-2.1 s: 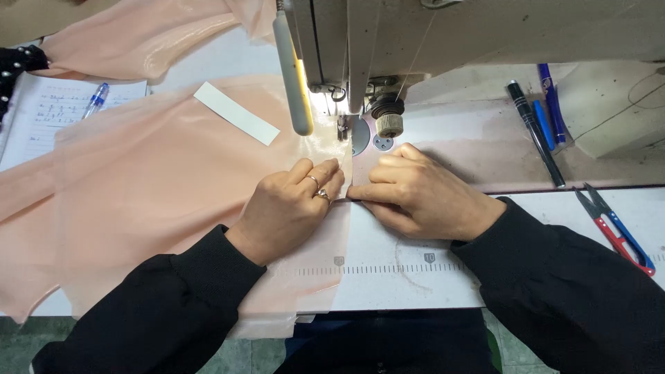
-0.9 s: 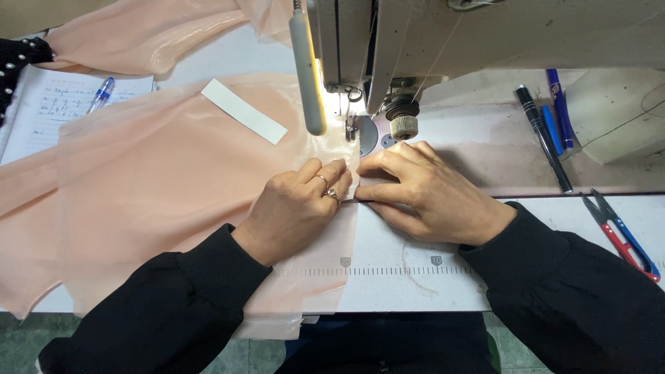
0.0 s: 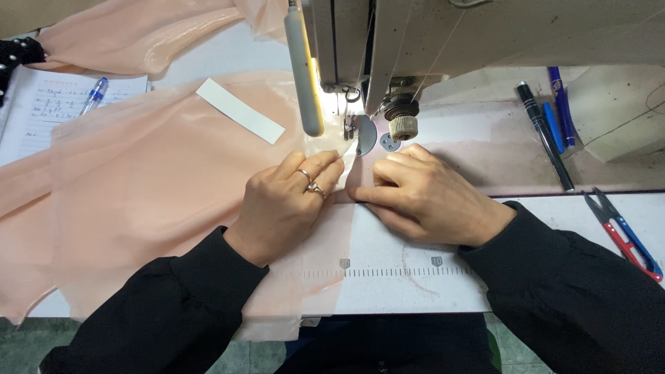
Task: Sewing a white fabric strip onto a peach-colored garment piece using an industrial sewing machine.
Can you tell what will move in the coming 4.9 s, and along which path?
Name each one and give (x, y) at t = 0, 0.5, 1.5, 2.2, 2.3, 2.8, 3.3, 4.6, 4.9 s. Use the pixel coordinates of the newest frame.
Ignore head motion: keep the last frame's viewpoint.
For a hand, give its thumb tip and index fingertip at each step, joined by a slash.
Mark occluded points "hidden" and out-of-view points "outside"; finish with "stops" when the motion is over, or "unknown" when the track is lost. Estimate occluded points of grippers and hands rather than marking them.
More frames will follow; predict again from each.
left hand: (336, 185)/(339, 164) (338, 189)/(343, 174) (341, 195)/(338, 189) (336, 175)/(335, 194) (336, 176)/(333, 195) (345, 179)/(335, 194) (327, 192)/(307, 196) (340, 176)/(346, 176) (336, 179)/(339, 186)
right hand: (371, 204)/(355, 198) (370, 206)/(356, 200) (379, 183)/(370, 180) (379, 180)/(370, 175) (378, 180)/(369, 176) (373, 190)/(356, 187) (374, 194)/(356, 186) (382, 194)/(359, 188) (381, 194)/(360, 188)

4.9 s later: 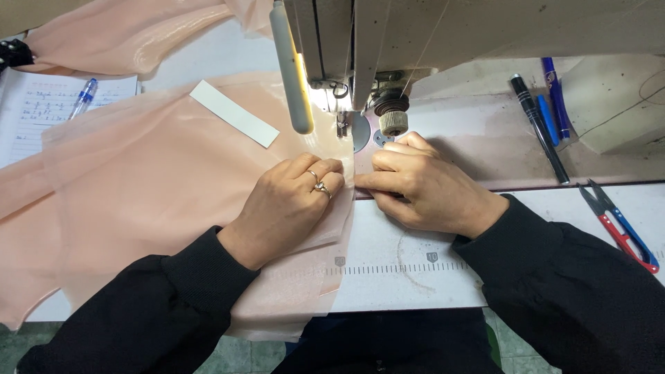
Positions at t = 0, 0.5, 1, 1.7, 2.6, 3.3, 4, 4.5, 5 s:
white rectangular strip: (234, 113) (234, 113) (234, 113) (234, 113) (233, 116) (333, 167) (332, 167) (331, 164) (330, 154)
left hand: (328, 177)/(332, 183) (331, 178)/(340, 173) (330, 176)/(342, 174) (340, 178)/(342, 174) (265, 139)/(247, 124) (336, 182)/(345, 169) (330, 178)/(339, 177) (337, 174)/(336, 173) (330, 162)/(335, 166)
right hand: (375, 190)/(353, 185) (372, 191)/(352, 184) (374, 191)/(352, 186) (373, 178)/(354, 174) (373, 184)/(350, 178) (371, 185)/(347, 173) (373, 181)/(349, 174) (370, 180)/(349, 170) (371, 169)/(347, 165)

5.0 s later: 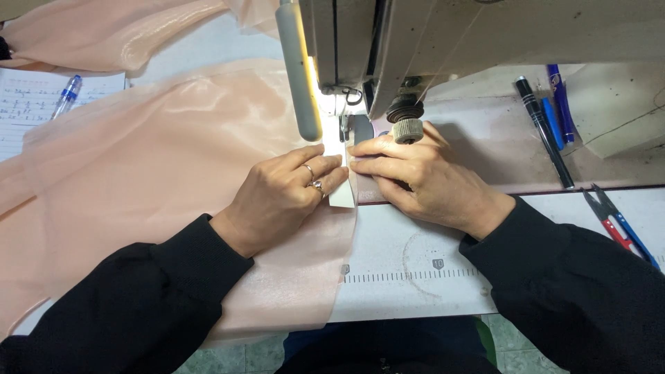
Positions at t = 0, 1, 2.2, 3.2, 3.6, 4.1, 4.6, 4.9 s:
sheer peach garment piece: (183, 189) (179, 187) (191, 214) (191, 220) (191, 216) stops
white rectangular strip: (337, 161) (338, 143) (223, 124) stops
left hand: (335, 167)/(340, 172) (324, 154)/(342, 160) (340, 256)/(324, 252) (323, 248)/(316, 252) (319, 232)/(316, 216) (325, 234)/(319, 222) (293, 211)/(296, 220) (297, 214)/(298, 220)
right hand: (377, 175)/(353, 170) (376, 161)/(353, 155) (378, 172)/(355, 159) (367, 223)/(361, 223) (378, 208)/(366, 209) (367, 221)/(338, 219) (364, 211)/(345, 210) (364, 231)/(335, 228)

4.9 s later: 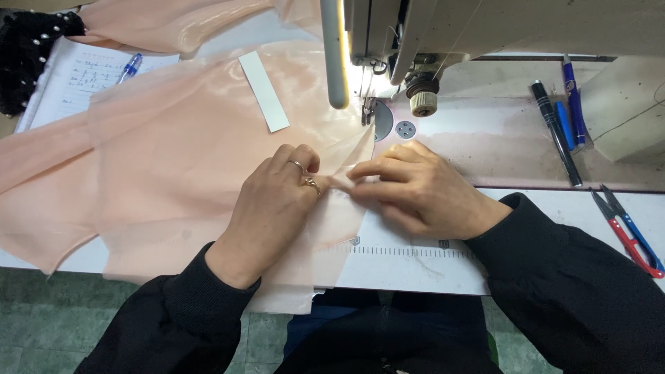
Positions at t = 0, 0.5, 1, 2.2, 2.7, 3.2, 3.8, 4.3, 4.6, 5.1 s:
left hand: (318, 184)/(318, 190) (327, 184)/(322, 192) (299, 170)/(294, 176) (291, 173)/(293, 197) (303, 185)/(301, 186) (320, 235)/(307, 219) (323, 236)/(309, 235) (303, 223)/(293, 226) (309, 219)/(310, 222) (337, 205)/(344, 177)
right hand: (377, 201)/(351, 197) (380, 167)/(356, 162) (376, 187)/(348, 182) (364, 149)/(348, 147) (367, 150)/(345, 150) (380, 161)/(371, 166) (391, 187)/(376, 179) (388, 194)/(378, 194) (389, 219)/(366, 215) (382, 217)/(352, 204)

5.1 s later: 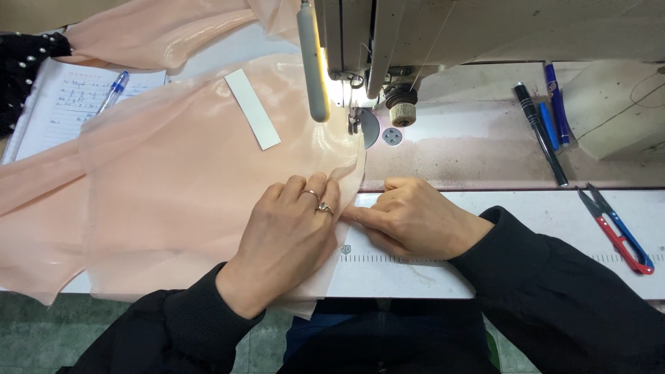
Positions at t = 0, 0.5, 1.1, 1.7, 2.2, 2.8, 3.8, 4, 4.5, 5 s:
left hand: (324, 214)/(329, 187) (314, 179)/(321, 180) (314, 157)/(306, 182) (305, 161)/(311, 169) (303, 156)/(300, 174) (325, 180)/(323, 186) (296, 171)/(319, 152) (297, 172)/(319, 154) (319, 174)/(326, 166) (302, 176)/(324, 152)
right hand: (369, 224)/(339, 212) (371, 225)/(340, 210) (373, 220)/(348, 210) (366, 189)/(349, 171) (372, 177)/(357, 166) (364, 194)/(355, 193) (321, 234)/(306, 216) (303, 238)/(311, 217) (302, 239)/(318, 226) (351, 241)/(330, 203)

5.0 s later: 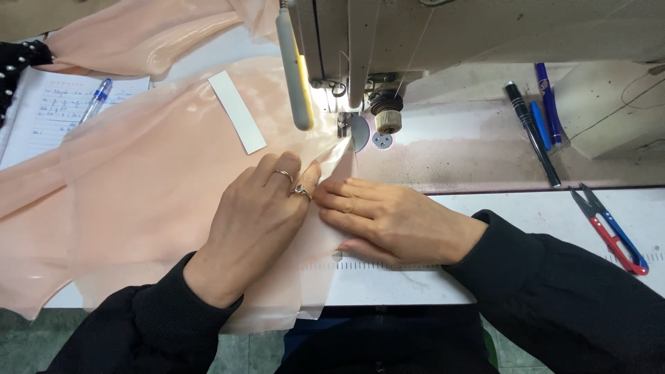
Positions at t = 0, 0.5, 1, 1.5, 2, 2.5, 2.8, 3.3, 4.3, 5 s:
left hand: (290, 183)/(311, 159) (317, 187)/(312, 206) (314, 195)/(320, 187) (312, 195)/(317, 195) (311, 183)/(308, 199) (311, 196)/(330, 178) (317, 198)/(328, 189) (317, 197)/(324, 192) (323, 203)/(333, 186) (307, 182)/(295, 200)
right hand: (340, 250)/(318, 211) (336, 281)/(313, 248) (330, 280)/(312, 250) (330, 280)/(312, 252) (356, 202)/(347, 193) (354, 203)/(341, 195) (356, 202)/(343, 194) (367, 165)/(359, 164) (359, 189)/(344, 184) (357, 190)/(343, 186)

